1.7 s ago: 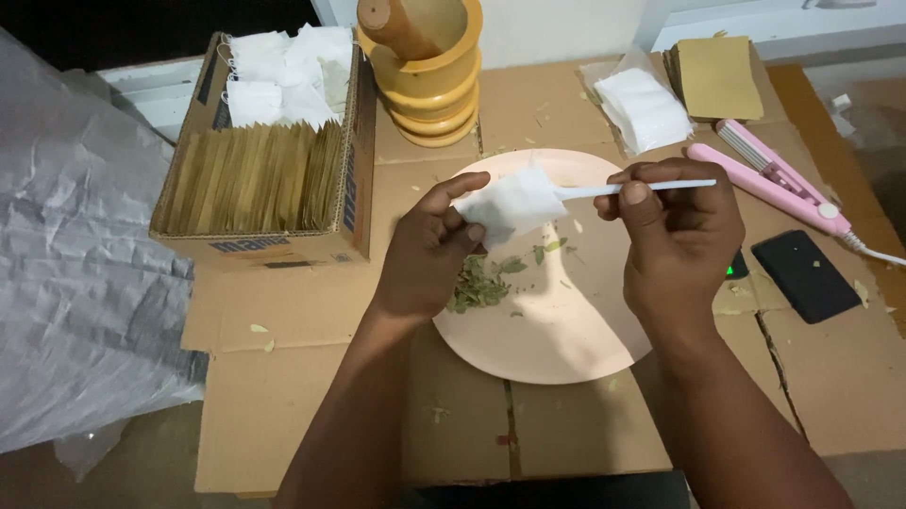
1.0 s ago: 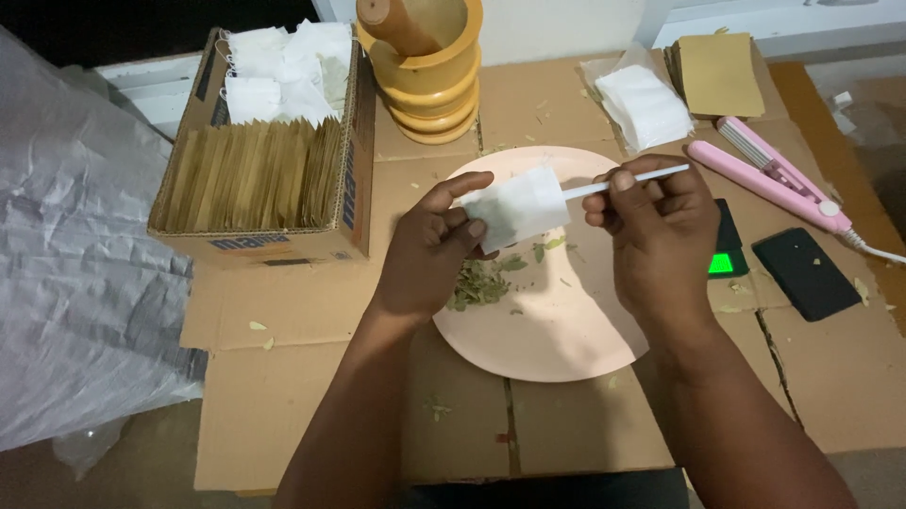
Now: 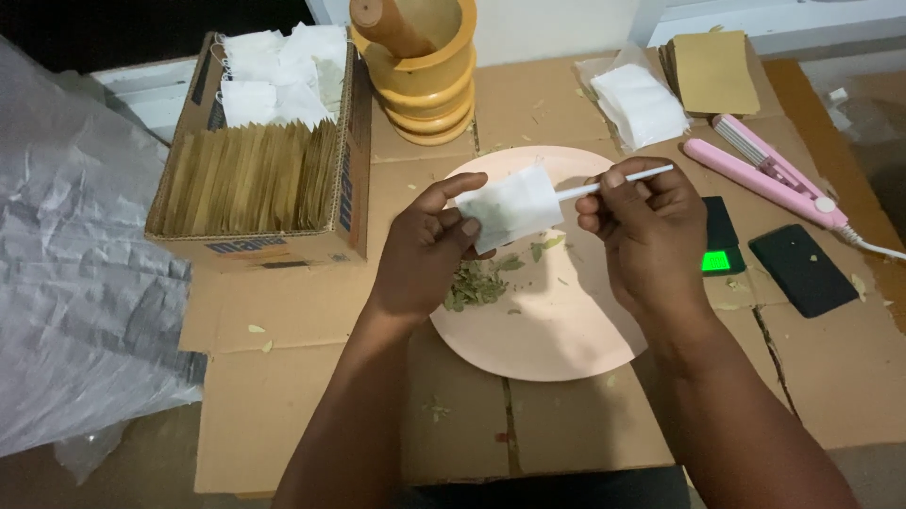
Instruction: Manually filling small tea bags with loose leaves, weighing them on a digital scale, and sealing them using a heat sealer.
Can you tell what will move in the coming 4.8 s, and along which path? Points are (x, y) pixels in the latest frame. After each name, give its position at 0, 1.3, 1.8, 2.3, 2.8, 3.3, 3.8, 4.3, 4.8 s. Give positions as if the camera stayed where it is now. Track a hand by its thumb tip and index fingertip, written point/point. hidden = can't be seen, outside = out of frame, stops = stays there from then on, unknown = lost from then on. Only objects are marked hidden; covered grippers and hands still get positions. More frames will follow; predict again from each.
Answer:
white tea bag with leaves: (510, 206) (505, 205) (504, 206) (497, 204) (481, 192) (444, 163) (521, 198) (530, 228) (548, 293)
white plastic spoon: (573, 192) (569, 192) (568, 192) (589, 180) (608, 171) (537, 232) (517, 245) stops
left hand: (466, 223)/(477, 179) (461, 219)/(472, 178) (461, 218)/(473, 176) (456, 215)/(466, 174) (446, 201)/(452, 171) (425, 192)/(409, 154) (498, 226)/(484, 188) (486, 211)/(508, 202) (512, 252)/(531, 239)
right hand: (608, 172)/(617, 172) (614, 172)/(620, 172) (612, 172)/(618, 172) (638, 165)/(640, 164) (646, 154)/(662, 159) (567, 204)/(583, 179) (558, 205)/(554, 195) (579, 187)/(562, 169) (571, 198)/(556, 191)

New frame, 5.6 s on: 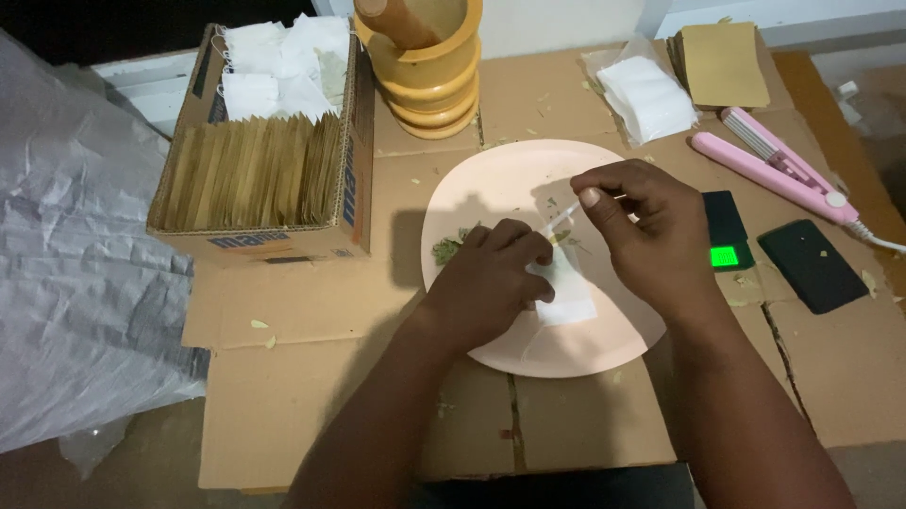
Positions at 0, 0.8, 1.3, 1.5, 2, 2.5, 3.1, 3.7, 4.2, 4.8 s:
white tea bag with leaves: (563, 290) (553, 238) (547, 232) (545, 232) (598, 202) (743, 191) (721, 203) stops
left hand: (535, 301)/(542, 301) (519, 227)/(518, 218) (525, 232)/(519, 230) (523, 229)/(518, 225) (504, 209)/(504, 201) (494, 214)/(496, 201) (501, 218)/(500, 204) stops
right hand: (589, 185)/(577, 183) (630, 189)/(578, 176) (570, 210)/(558, 197) (572, 214)/(564, 196) (618, 182)/(619, 154) (764, 172)/(767, 163) (743, 191)/(748, 160) (821, 161)/(820, 144) stops

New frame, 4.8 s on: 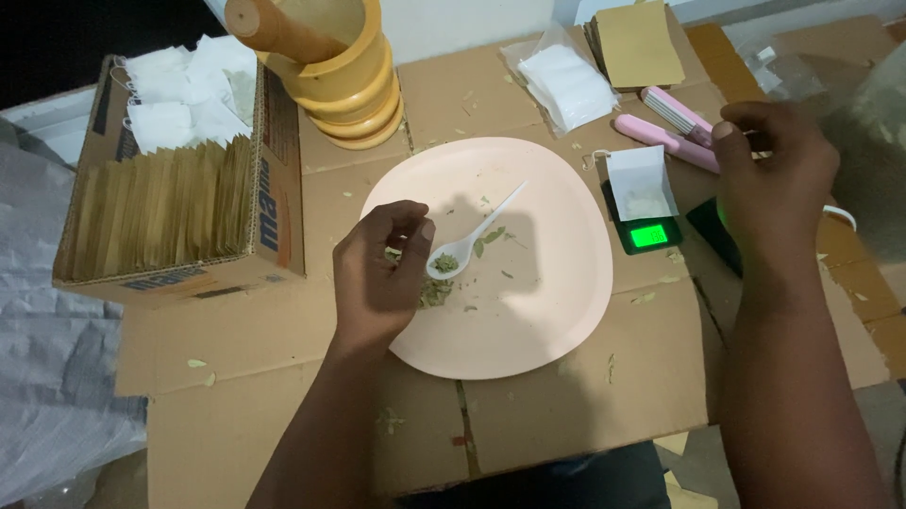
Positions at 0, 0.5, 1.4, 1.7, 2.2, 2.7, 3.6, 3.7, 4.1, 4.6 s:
white tea bag with leaves: (641, 184) (641, 184) (549, 172) (422, 218) (416, 209) (408, 209) (433, 226) (434, 227) (425, 214) (442, 212)
white plastic spoon: (477, 233) (477, 233) (477, 233) (477, 233) (473, 233) (479, 233) (484, 181) (483, 185) (484, 187) (491, 198)
left hand: (424, 227)/(425, 212) (423, 227)/(424, 213) (434, 232)/(430, 203) (448, 238)/(422, 194) (403, 214)/(390, 200) (390, 211)/(383, 199) (420, 234)/(417, 214) (421, 236)/(415, 212) (426, 244)/(401, 177) (430, 241)/(408, 188)
right hand: (728, 131)/(724, 116) (656, 131)/(647, 130) (585, 141)/(578, 139) (434, 200)/(428, 210) (483, 195)/(469, 183) (485, 233)/(475, 231) (502, 174)/(492, 179) (500, 172)/(487, 179) (494, 188)/(483, 181) (498, 193)/(483, 193)

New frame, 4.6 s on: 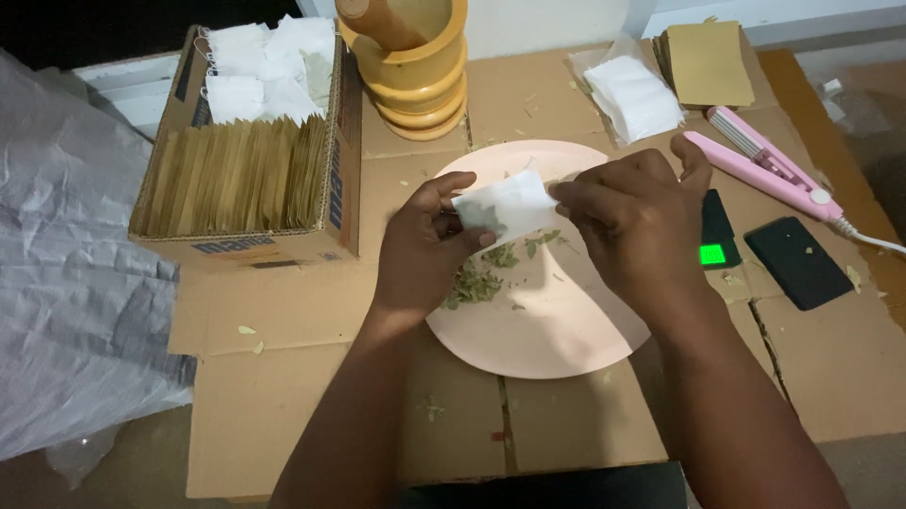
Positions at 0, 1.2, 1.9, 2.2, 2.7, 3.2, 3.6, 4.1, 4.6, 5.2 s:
left hand: (492, 236)/(474, 182) (485, 221)/(477, 181) (472, 210)/(474, 176) (457, 209)/(475, 175) stops
right hand: (567, 195)/(554, 194) (559, 198)/(547, 187) (563, 201)/(550, 186) (559, 210)/(540, 198) (558, 203)/(541, 193) (552, 213)/(535, 197) (555, 210)/(541, 195) (557, 209)/(546, 193) (556, 215)/(536, 201) (552, 215)/(541, 200)

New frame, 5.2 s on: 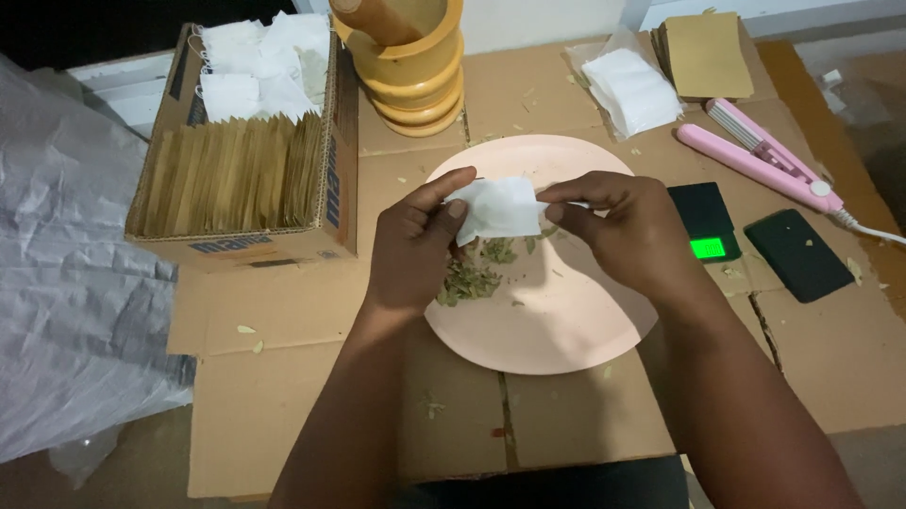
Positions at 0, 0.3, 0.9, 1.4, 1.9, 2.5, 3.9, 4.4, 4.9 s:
white tea bag with leaves: (495, 208) (493, 202) (495, 214) (490, 204) (478, 201) (449, 167) (488, 206) stops
white plastic spoon: (544, 206) (555, 197) (540, 211) (556, 198) (570, 189) (550, 234) (548, 244) stops
left hand: (455, 204)/(466, 172) (449, 203)/(460, 171) (463, 206)/(474, 171) (449, 202)/(459, 169) (439, 202)/(451, 168) (441, 193)/(424, 151) (470, 203)/(465, 233) (477, 211)/(465, 232) (479, 214)/(479, 206)
right hand: (551, 210)/(539, 195) (564, 201)/(553, 186) (552, 211)/(534, 194) (562, 201)/(552, 185) (576, 193)/(568, 176) (566, 236)/(549, 225) (626, 178)/(610, 166) (748, 209)/(712, 189) (752, 221)/(708, 179)

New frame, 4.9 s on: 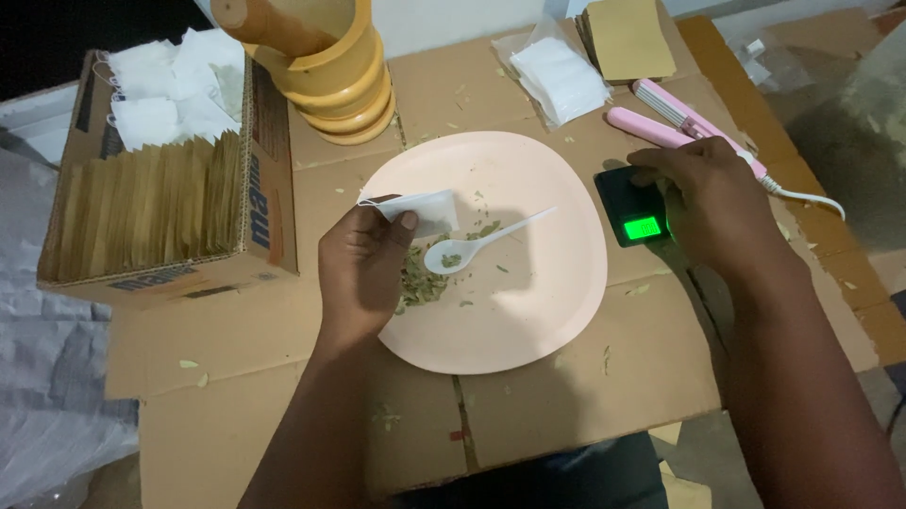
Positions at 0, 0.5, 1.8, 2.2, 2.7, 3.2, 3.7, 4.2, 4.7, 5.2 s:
white tea bag with leaves: (420, 213) (422, 216) (421, 216) (422, 214) (422, 214) (422, 215) (446, 229) (479, 246) (600, 168) (641, 167)
left hand: (409, 219)/(411, 210) (409, 220)/(410, 223) (411, 221)/(413, 225) (412, 219)/(413, 220) (412, 219)/(412, 214) (412, 218)/(414, 213) (434, 232)/(440, 219) (469, 245)/(473, 237) (451, 237)/(458, 229) (448, 237)/(453, 226)
right hand: (679, 196)/(635, 159) (682, 198)/(634, 158) (703, 201)/(677, 164) (681, 207)/(666, 159) (673, 213)/(663, 164) (704, 165)/(698, 129) (522, 236)/(515, 208) (508, 245)/(500, 239) (625, 173)/(618, 164) (666, 168)/(671, 155)

